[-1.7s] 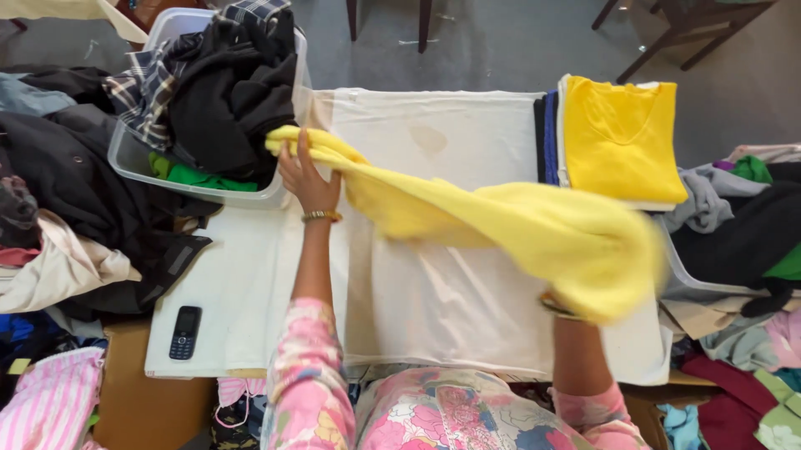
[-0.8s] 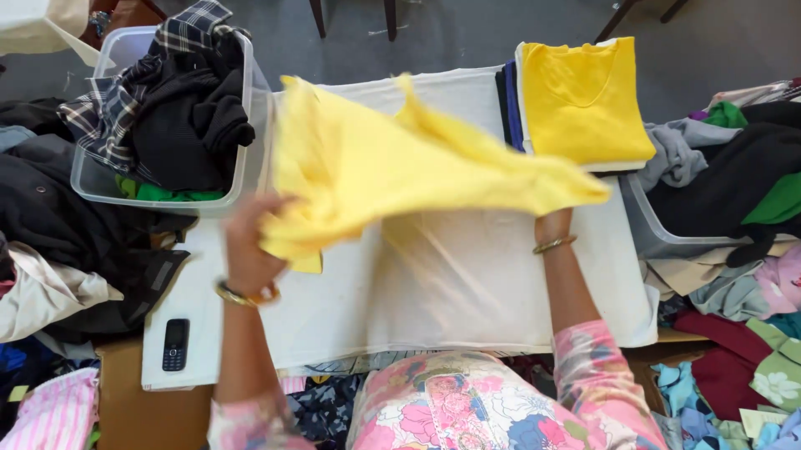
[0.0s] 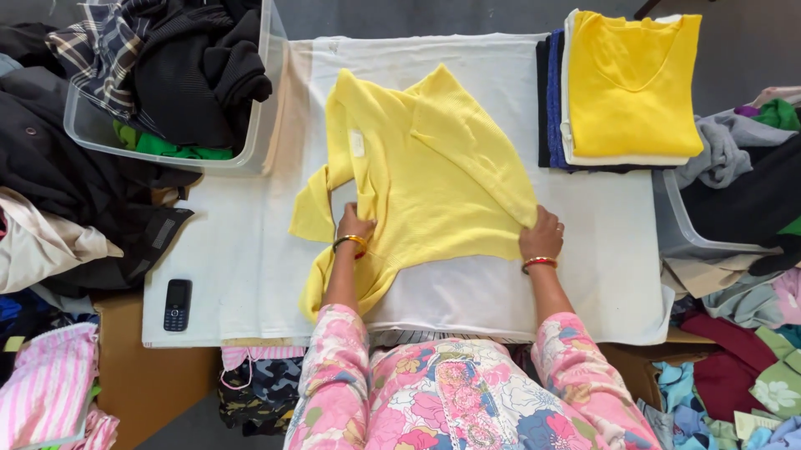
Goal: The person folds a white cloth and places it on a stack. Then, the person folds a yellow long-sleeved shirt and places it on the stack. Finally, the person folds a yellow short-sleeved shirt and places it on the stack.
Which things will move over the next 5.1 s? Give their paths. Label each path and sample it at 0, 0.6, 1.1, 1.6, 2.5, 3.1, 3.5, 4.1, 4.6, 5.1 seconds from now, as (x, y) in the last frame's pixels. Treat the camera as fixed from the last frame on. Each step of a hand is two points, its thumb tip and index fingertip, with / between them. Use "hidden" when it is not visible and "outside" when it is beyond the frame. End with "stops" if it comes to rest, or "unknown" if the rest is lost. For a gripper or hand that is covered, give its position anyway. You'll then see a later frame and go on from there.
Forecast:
pale yellow long-sleeved shirt: (419, 188) (399, 248) (412, 295) (399, 127) (397, 124) (396, 141) (391, 182) (399, 142) (399, 153) (410, 185)
left hand: (375, 220)/(357, 207) (228, 252)/(243, 213) (196, 155)/(193, 129) (289, 100)/(293, 100) (324, 150)/(307, 137) (279, 226)/(278, 216) (269, 289)/(263, 278) (271, 149)/(260, 142) (296, 196)/(281, 201) (264, 232)/(260, 235)
right hand: (521, 228)/(537, 207) (634, 241)/(614, 231) (626, 211)/(607, 198) (494, 131)/(504, 115) (479, 184)/(475, 171) (503, 209)/(490, 201) (510, 249)/(500, 244) (510, 186)/(517, 169) (500, 210)/(533, 196) (543, 227)/(564, 208)

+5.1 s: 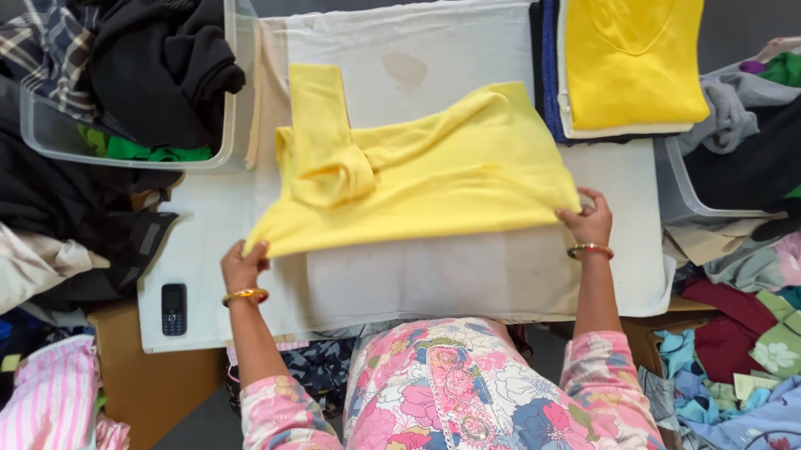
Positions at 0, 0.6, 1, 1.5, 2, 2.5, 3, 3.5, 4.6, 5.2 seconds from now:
pale yellow long-sleeved shirt: (413, 177) (396, 185) (398, 189) (392, 192) (395, 186) (400, 187) (401, 188) (398, 190) (402, 196) (406, 179)
left hand: (265, 241)/(261, 244) (351, 212)/(335, 209) (372, 235)/(377, 224) (288, 247)/(298, 244) (285, 245)/(293, 241) (291, 246)/(291, 250) (298, 255)/(290, 258) (298, 264)/(260, 280) (322, 183)/(313, 185) (268, 78)/(260, 64)
right hand: (557, 210)/(580, 188) (485, 214)/(496, 182) (403, 225)/(404, 203) (472, 241)/(461, 225) (511, 188)/(502, 182) (526, 221)/(519, 215) (525, 230)/(522, 225) (519, 230)/(511, 220) (498, 143)/(490, 123) (510, 100)/(508, 94)

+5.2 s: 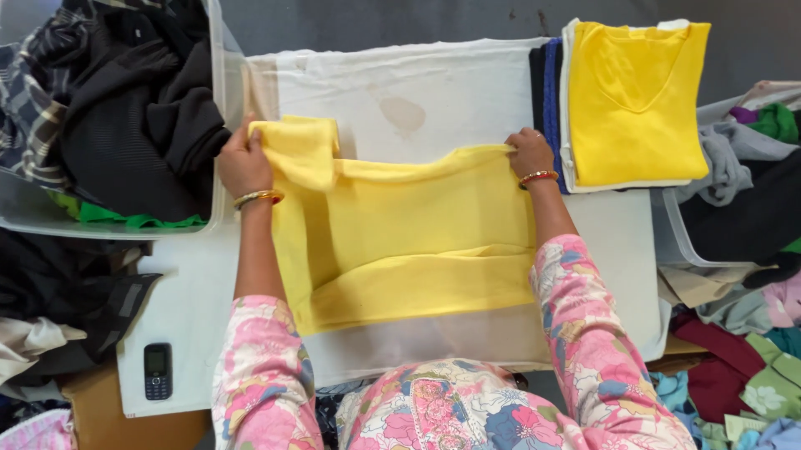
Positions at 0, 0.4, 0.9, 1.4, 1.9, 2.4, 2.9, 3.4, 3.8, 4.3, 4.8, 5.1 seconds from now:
pale yellow long-sleeved shirt: (403, 235) (404, 247) (393, 253) (414, 258) (392, 264) (408, 253) (401, 255) (410, 250) (403, 248) (401, 252) (397, 249) (413, 248)
left hand: (258, 131)/(249, 116) (260, 242)/(252, 250) (236, 276)/(245, 286) (310, 242)/(301, 242) (352, 308)/(347, 281) (282, 230)/(294, 219) (270, 206)/(267, 201) (280, 260)/(285, 240) (288, 259)/(295, 249) (281, 248)/(281, 244) (305, 250)/(266, 240) (328, 245)/(284, 222)
right hand: (510, 152)/(509, 146) (528, 212)/(526, 210) (524, 214)/(521, 211) (475, 247)/(466, 231) (384, 279)/(370, 276) (479, 239)/(480, 236) (507, 183)/(510, 179) (412, 317)/(403, 287) (448, 304)/(446, 277) (528, 231)/(533, 223) (513, 215)/(535, 206) (512, 209)/(537, 195)

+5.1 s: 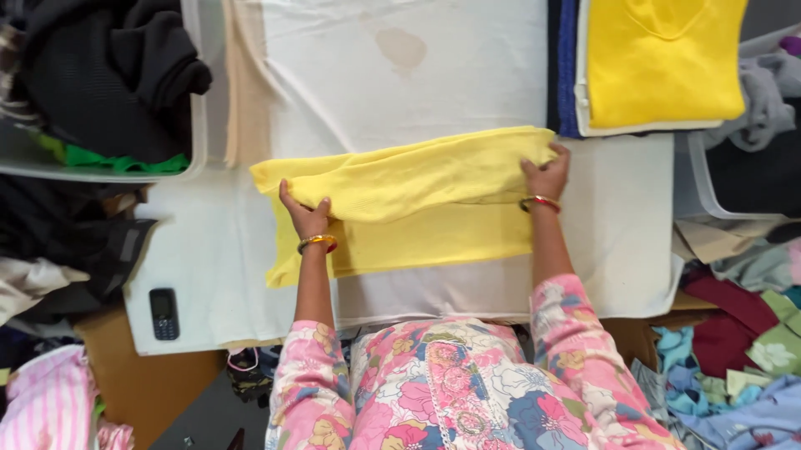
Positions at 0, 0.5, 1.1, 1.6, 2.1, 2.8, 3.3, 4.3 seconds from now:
pale yellow long-sleeved shirt: (413, 204) (413, 205) (413, 196) (409, 203) (401, 209) (363, 201) (356, 198) (353, 192)
left hand: (329, 201)/(284, 178) (328, 208)/(289, 186) (340, 182)/(319, 156) (469, 217)/(470, 190) (501, 190)/(508, 167) (402, 193)/(415, 177) (391, 217)/(388, 208) (404, 243)/(395, 239)
right hand: (518, 161)/(546, 146) (530, 167)/(555, 151) (473, 157)/(485, 123) (550, 199)/(583, 184) (516, 197)/(528, 174) (467, 199)/(470, 176) (438, 185)/(422, 177) (414, 145)/(399, 137)

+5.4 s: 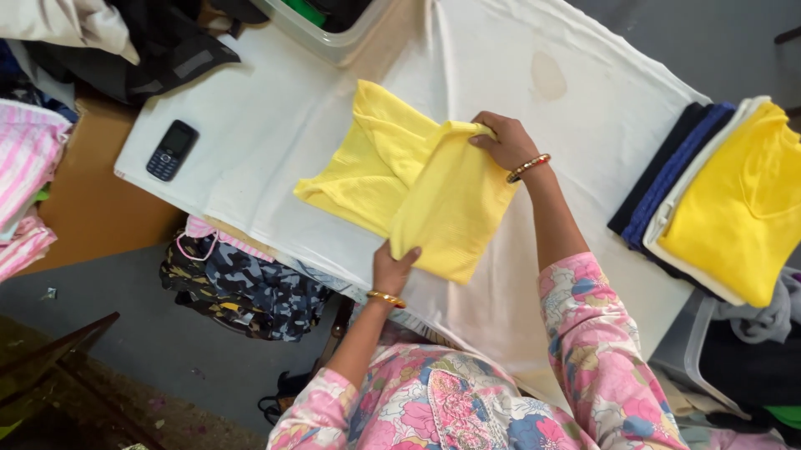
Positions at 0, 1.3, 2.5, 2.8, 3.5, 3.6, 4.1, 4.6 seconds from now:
pale yellow long-sleeved shirt: (416, 184) (487, 180) (460, 202) (449, 204) (501, 182) (522, 137) (502, 127) (498, 128)
left hand: (421, 250)/(416, 239) (383, 192)/(396, 156) (406, 217)/(401, 207) (401, 235)/(396, 215) (513, 62)/(518, 24) outside (445, 190)/(448, 182) (477, 186)/(483, 177)
right hand: (472, 139)/(473, 130) (579, 202)/(595, 187) (512, 251)/(508, 244) (481, 263)/(486, 253) (632, 137)/(646, 108) (688, 76)/(703, 59) (510, 221)/(525, 205) (515, 205)/(530, 187)

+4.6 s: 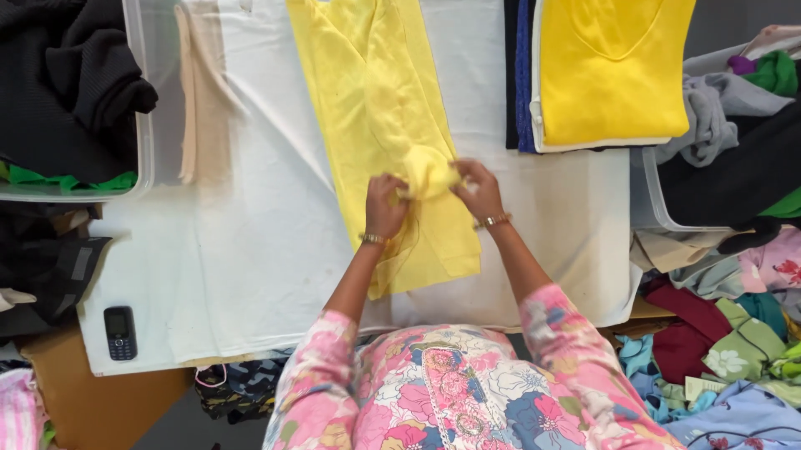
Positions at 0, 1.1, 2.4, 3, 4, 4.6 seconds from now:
pale yellow long-sleeved shirt: (388, 140) (401, 159) (398, 136) (399, 144) (398, 132) (399, 133)
left hand: (407, 199)/(405, 190) (347, 131)/(333, 120) (414, 106)/(395, 97) (413, 90)/(404, 78) (410, 51)/(403, 7) (429, 45)/(431, 47)
right hand: (452, 188)/(453, 165) (440, 116)/(445, 107) (407, 154)/(416, 126) (422, 207)/(408, 173) (456, 197)/(470, 173) (460, 202)/(470, 200)

